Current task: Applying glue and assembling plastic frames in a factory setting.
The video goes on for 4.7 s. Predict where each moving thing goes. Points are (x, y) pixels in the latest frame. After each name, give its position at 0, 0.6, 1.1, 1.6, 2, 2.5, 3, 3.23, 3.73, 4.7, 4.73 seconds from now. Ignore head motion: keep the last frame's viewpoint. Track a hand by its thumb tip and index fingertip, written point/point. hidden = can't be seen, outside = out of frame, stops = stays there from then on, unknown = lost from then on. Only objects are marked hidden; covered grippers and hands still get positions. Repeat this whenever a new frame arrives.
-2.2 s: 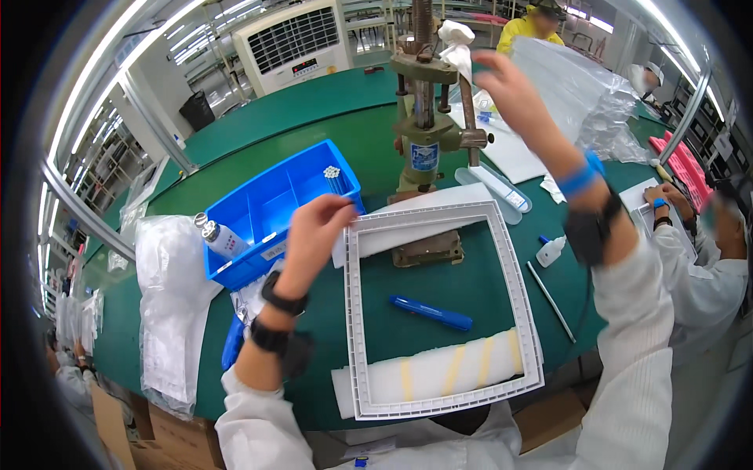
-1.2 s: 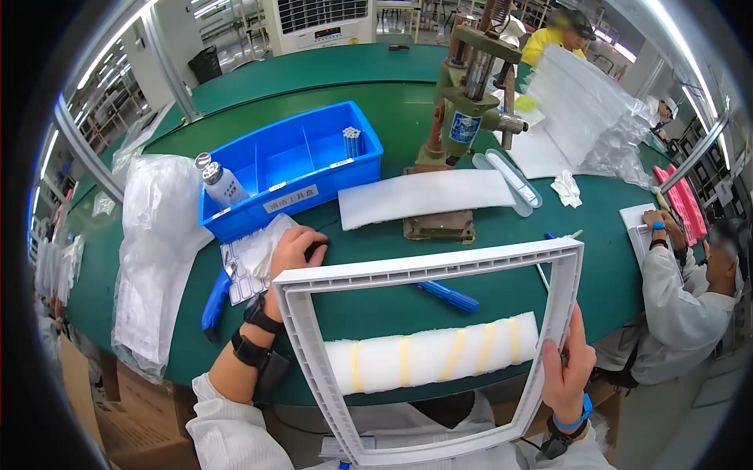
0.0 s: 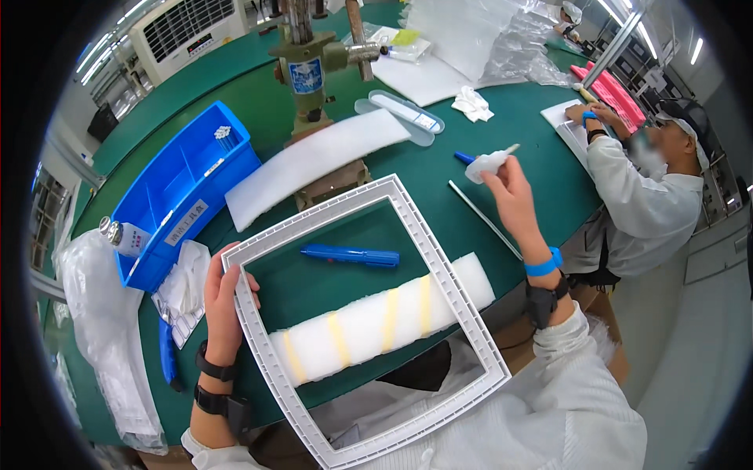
white rectangular plastic frame: (359, 320) (343, 329) (326, 334) (319, 338) (316, 338) (319, 336) (348, 318) (359, 308) (364, 298) stops
small glue bottle: (487, 166) (516, 275) (518, 280) (521, 277) (522, 271) (526, 275) (532, 315) (512, 382) (503, 405) (503, 427) (502, 424)
left hand: (235, 265)/(240, 246) (218, 265)/(222, 246) (217, 266)/(225, 263) (213, 266)/(219, 263) (210, 267)/(217, 265) (213, 265)/(219, 260) (222, 258)/(228, 262) (222, 253)/(229, 255) (225, 250)/(231, 243) stops
right hand: (485, 172)/(489, 162) (528, 278)/(520, 257) (523, 285)/(512, 269) (527, 289)/(513, 269) (527, 286)/(515, 262) (532, 286)/(519, 269) (551, 317)/(532, 293) (531, 382)/(516, 358) (512, 407)/(506, 382) (510, 423)/(507, 407) (510, 420)/(507, 403)

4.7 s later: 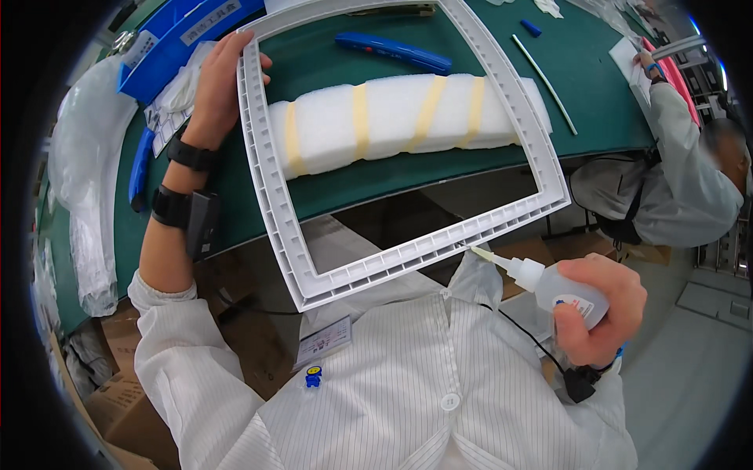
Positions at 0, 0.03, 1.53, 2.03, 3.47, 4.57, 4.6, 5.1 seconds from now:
white rectangular plastic frame: (394, 135) (391, 135) (366, 82) (352, 62) (359, 65) (384, 112) (387, 116) (413, 107)
small glue bottle: (562, 294) (560, 290) (521, 6) outside outside (480, 6) (468, 7) (422, 5)
left hand: (251, 32)/(260, 37) (249, 33)/(258, 39) (214, 47)/(232, 25) (200, 62)/(218, 35) (201, 67)/(220, 42) (272, 26)/(289, 21) (276, 26)/(292, 22) (281, 20)/(291, 22)
right hand: (558, 302)/(567, 268) (559, 299)/(566, 264) outside outside outside outside outside outside

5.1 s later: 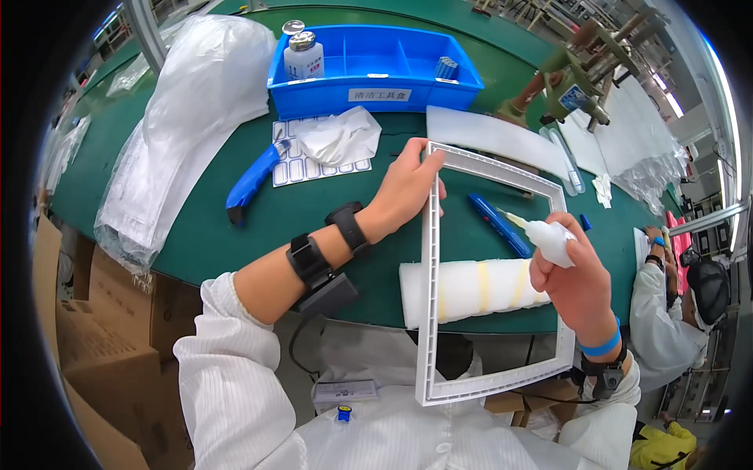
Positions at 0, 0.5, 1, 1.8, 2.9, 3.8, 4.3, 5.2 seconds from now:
white rectangular plastic frame: (497, 276) (470, 276) (483, 233) (481, 236) (475, 233) (485, 233) (485, 236) (478, 233)
small glue bottle: (549, 240) (645, 313) (614, 336) (522, 363) (530, 369) (553, 340) (603, 216) (571, 192)
left hand: (442, 152)/(441, 152) (345, 171)/(351, 171) (356, 202)/(352, 193) (385, 278)/(355, 220) (390, 280)/(354, 221) (381, 278)/(353, 222) (365, 261)/(349, 219) (345, 248)/(341, 215)
right hand: (573, 240)/(547, 224) (667, 318)/(644, 285) (632, 344)/(612, 314) (515, 372)/(529, 349) (516, 382)/(537, 353) (553, 351)/(556, 323) (601, 221)/(598, 208) (599, 235)/(605, 224)

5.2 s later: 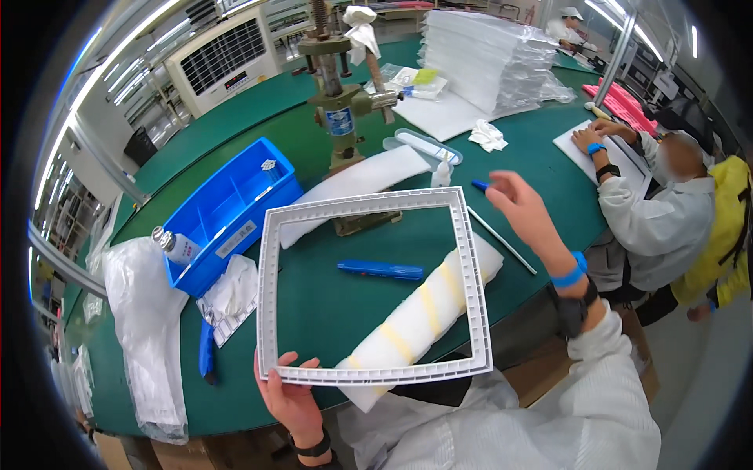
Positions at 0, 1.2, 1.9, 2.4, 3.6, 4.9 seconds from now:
white rectangular plastic frame: (371, 288) (496, 279) (540, 331) (533, 347) (540, 343) (541, 190)
white foam block with yellow tape: (418, 320) (418, 320) (418, 320) (418, 320) (418, 320) (394, 316)
left hand: (268, 372)/(261, 347) (429, 444)/(407, 383) (480, 458)/(501, 434) outside (489, 450)/(520, 447) (351, 362)/(363, 347)
right hand: (490, 194)/(493, 176) (602, 298)/(584, 276) (633, 310)/(612, 301) (636, 307)/(612, 300) (629, 309)/(607, 300) (594, 219)/(587, 222)

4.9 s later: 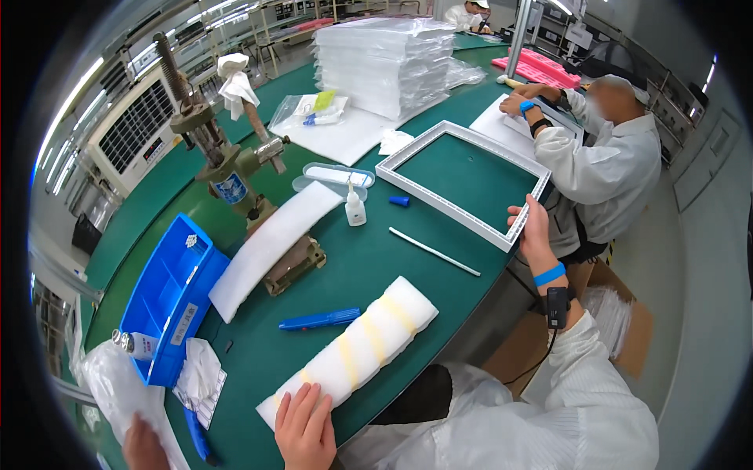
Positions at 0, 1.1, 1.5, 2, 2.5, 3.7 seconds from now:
white rectangular plastic frame: (466, 182) (451, 186) stops
white foam block with yellow tape: (351, 355) (345, 361) (317, 346) (301, 356) (346, 374) (344, 391)
flat white foam strip: (273, 241) (273, 241) (273, 241) (263, 240) (269, 244) (242, 274)
left hand: (321, 414)/(326, 398) (345, 395)/(340, 374) (298, 350)/(289, 331) (265, 312)/(256, 281) (261, 300)/(258, 267) unknown
right hand: (531, 194)/(524, 199) (431, 324)/(392, 284) (396, 314)/(351, 275) (381, 323)/(332, 302) (416, 315)/(363, 305) (348, 239)/(340, 240)

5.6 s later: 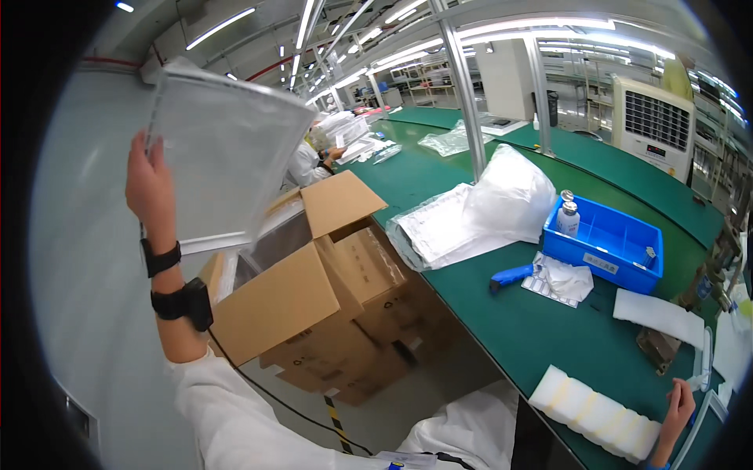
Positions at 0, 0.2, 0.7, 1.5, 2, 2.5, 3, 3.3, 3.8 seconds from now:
white rectangular plastic frame: (221, 159) (327, 153) (570, 433) outside outside (614, 424) (607, 402) stops
clear plastic bag: (221, 159) (327, 153) (571, 429) outside (545, 459) outside (554, 463) (481, 377) (544, 309)
left hand: (167, 141)/(160, 132) (218, 132)/(222, 130) (538, 397)/(535, 392) (490, 442)/(509, 437) (508, 428)/(529, 417) (499, 428)/(505, 425) (535, 425)/(533, 420) (486, 306)/(495, 307) (613, 319)/(626, 299)
right hand: (679, 387)/(673, 385) (695, 388)/(694, 377) outside unknown

